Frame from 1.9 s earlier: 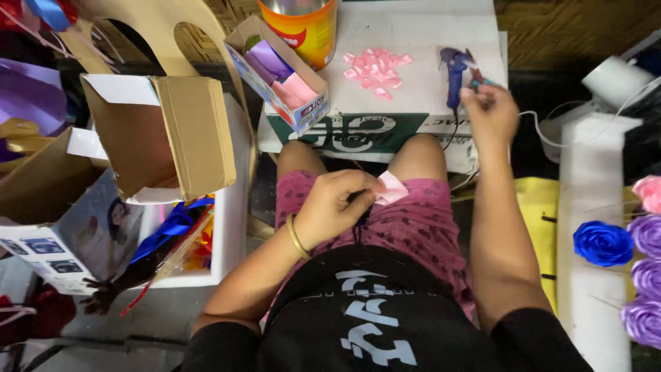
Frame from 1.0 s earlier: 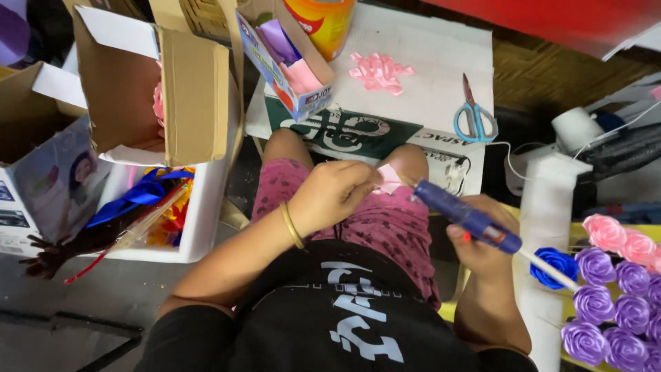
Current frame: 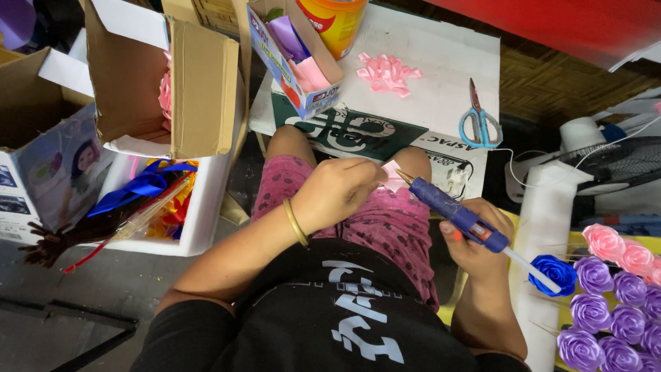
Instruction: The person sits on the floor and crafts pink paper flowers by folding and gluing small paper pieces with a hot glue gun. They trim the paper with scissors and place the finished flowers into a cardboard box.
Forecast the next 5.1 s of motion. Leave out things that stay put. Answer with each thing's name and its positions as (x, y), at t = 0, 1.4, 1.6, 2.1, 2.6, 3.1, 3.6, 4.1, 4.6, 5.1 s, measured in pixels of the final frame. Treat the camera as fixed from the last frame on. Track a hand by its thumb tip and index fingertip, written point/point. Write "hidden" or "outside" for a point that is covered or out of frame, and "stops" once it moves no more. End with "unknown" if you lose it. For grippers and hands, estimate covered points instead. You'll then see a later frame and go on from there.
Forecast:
blue hot glue gun: (458, 214) (461, 91) (455, 100) (455, 100) (455, 100) (455, 100) (455, 100) (457, 90) (451, 194) (437, 195)
pink ribbon petal piece: (393, 177) (390, 179) (390, 179) (396, 197) (393, 205) (391, 199) (382, 178) (377, 173) (369, 159) (368, 159)
left hand: (383, 181)/(377, 183) (386, 181)/(384, 158) (387, 182)/(384, 160) (400, 196)/(401, 184) (396, 194)/(397, 193) (400, 209)/(394, 178) (384, 180)/(386, 175) (375, 170)/(379, 172) (369, 155)/(376, 157) (369, 156)/(376, 156)
right hand: (441, 217)/(458, 213) (449, 96)/(462, 102) (470, 117)/(464, 127) (400, 195)/(403, 193) (400, 198)/(401, 198) (402, 193)/(407, 189) (473, 137)/(480, 143) (448, 99)/(456, 101) (436, 206)/(448, 190) (425, 205)/(440, 198)

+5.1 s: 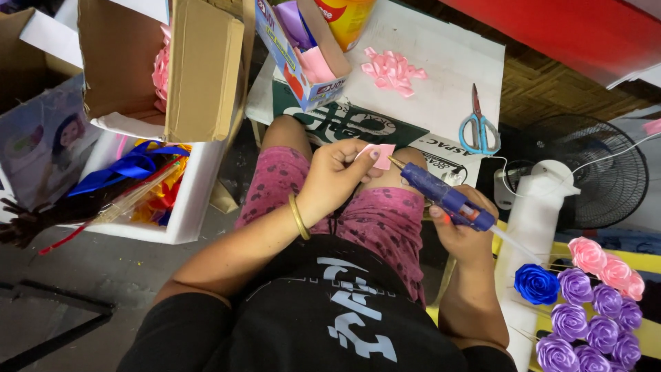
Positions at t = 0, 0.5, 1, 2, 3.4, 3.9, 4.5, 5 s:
blue hot glue gun: (446, 197) (440, 181) (462, 94) (459, 101) (459, 96) (473, 178) (453, 215) (451, 210)
pink ribbon petal piece: (378, 156) (379, 156) (376, 161) (392, 183) (381, 179) (376, 167) (379, 172) (378, 174)
left hand: (379, 152)/(386, 153) (379, 152)/(387, 152) (374, 159)/(380, 160) (392, 182)/(395, 185) (381, 182)/(384, 179) (376, 169)/(379, 168) (379, 172)/(383, 169) (380, 176)/(385, 172)
right hand: (430, 206)/(444, 200) (429, 193)/(449, 189) (452, 98)/(453, 104) (407, 196)/(411, 193) (448, 98)/(465, 103) (461, 184)/(454, 177) (439, 222)/(450, 214) (436, 218)/(449, 209)

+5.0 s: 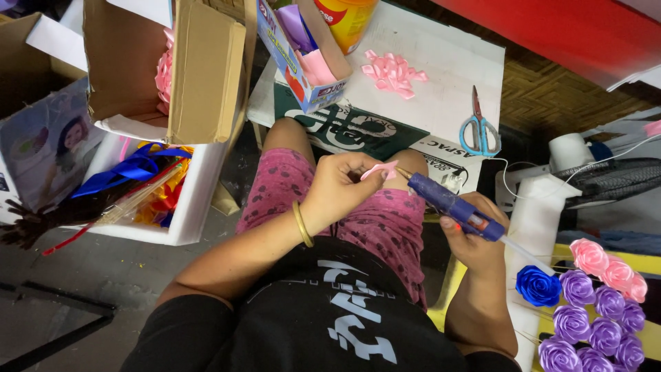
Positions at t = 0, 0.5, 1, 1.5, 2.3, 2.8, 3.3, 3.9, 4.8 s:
blue hot glue gun: (454, 207) (486, 98) (469, 104) stops
pink ribbon petal piece: (382, 170) (384, 175) (391, 182) (406, 207) (388, 233) (344, 235) (319, 216) (308, 164) (277, 210)
left hand: (384, 173)/(389, 168) (387, 178)/(392, 169) (393, 184)/(398, 177) (403, 205)/(410, 210) (387, 228)/(383, 232) (345, 238)/(346, 235) (319, 217)/(323, 219) (311, 166)/(321, 158) (279, 214)/(285, 209)
right hand: (440, 215)/(453, 206) (475, 102)/(469, 111) (473, 126)/(488, 127) (413, 208)/(410, 198) (395, 233)/(394, 228) (360, 241)/(356, 238) (427, 258)/(423, 230) (451, 222)/(500, 181) (469, 359)/(451, 314)

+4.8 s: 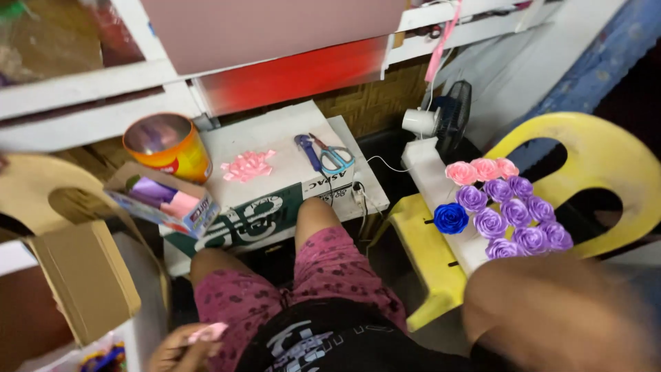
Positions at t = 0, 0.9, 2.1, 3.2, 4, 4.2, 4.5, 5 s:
blue-handled scissors: (332, 155) (332, 155) (332, 155) (332, 155) (333, 158) (332, 157) (362, 161) (325, 278)
pink ribbon petal piece: (209, 333) (254, 327) (282, 289) (279, 288) (257, 266) (249, 263) (247, 269) (258, 273)
left hand: (212, 335)/(215, 327) (258, 327)/(262, 320) (268, 292)/(272, 282) (277, 291)/(280, 285) (255, 266)/(263, 273) (245, 264)/(257, 269) (244, 269)/(252, 281) (255, 273)/(261, 279)
right hand: (359, 320)/(330, 300) (301, 294)/(299, 289) (289, 287)/(300, 291) (287, 283)/(290, 285) (333, 158)/(341, 152) (330, 157)/(345, 158) (364, 162)/(369, 168) (350, 312)/(312, 262)

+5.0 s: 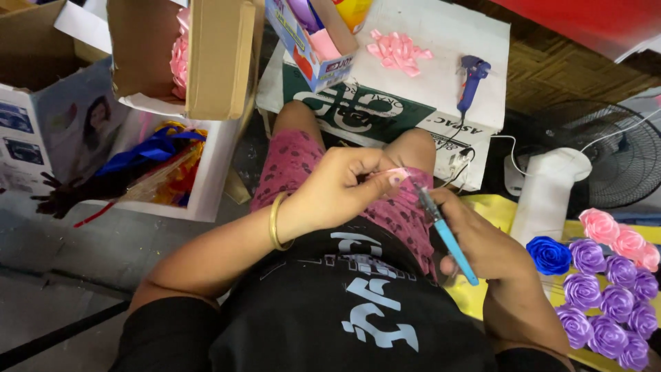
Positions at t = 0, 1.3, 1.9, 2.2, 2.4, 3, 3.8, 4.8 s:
blue-handled scissors: (442, 227) (533, 107) (488, 105) stops
pink ribbon petal piece: (396, 176) (360, 150) (347, 151) (374, 151) (399, 97) (361, 77) (361, 77) (340, 194)
left hand: (399, 176)/(399, 185) (364, 150)/(368, 154) (348, 153)/(348, 130) (375, 153)/(374, 129) (344, 140)/(341, 124) (257, 175)/(253, 169) (253, 202)/(247, 216) (300, 186)/(271, 157)
right hand: (441, 273)/(422, 196) (530, 109)/(533, 118) (482, 112)/(489, 112) (386, 148)/(385, 137) (412, 100)/(407, 100) (410, 110)/(408, 107) (394, 64)/(399, 75) (342, 193)/(343, 191)

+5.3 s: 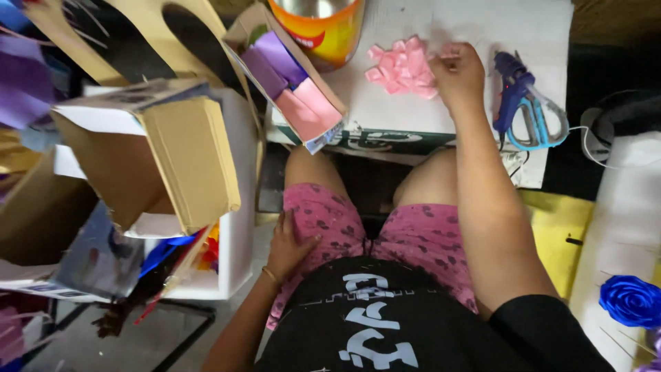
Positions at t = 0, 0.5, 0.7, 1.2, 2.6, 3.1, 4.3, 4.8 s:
left hand: (320, 239)/(289, 209) (307, 96)/(311, 102) (307, 96)/(308, 96) (310, 89)/(305, 96) (406, 167)/(407, 170) (410, 169)/(410, 166) (409, 170)/(414, 164) (411, 167)/(418, 157)
right hand: (431, 54)/(442, 50) (461, 209)/(465, 220) (467, 226)/(467, 233) (442, 215)/(443, 213) (436, 173)/(422, 172) (423, 171)/(423, 171) (427, 166)/(433, 160) (412, 180)/(416, 162)

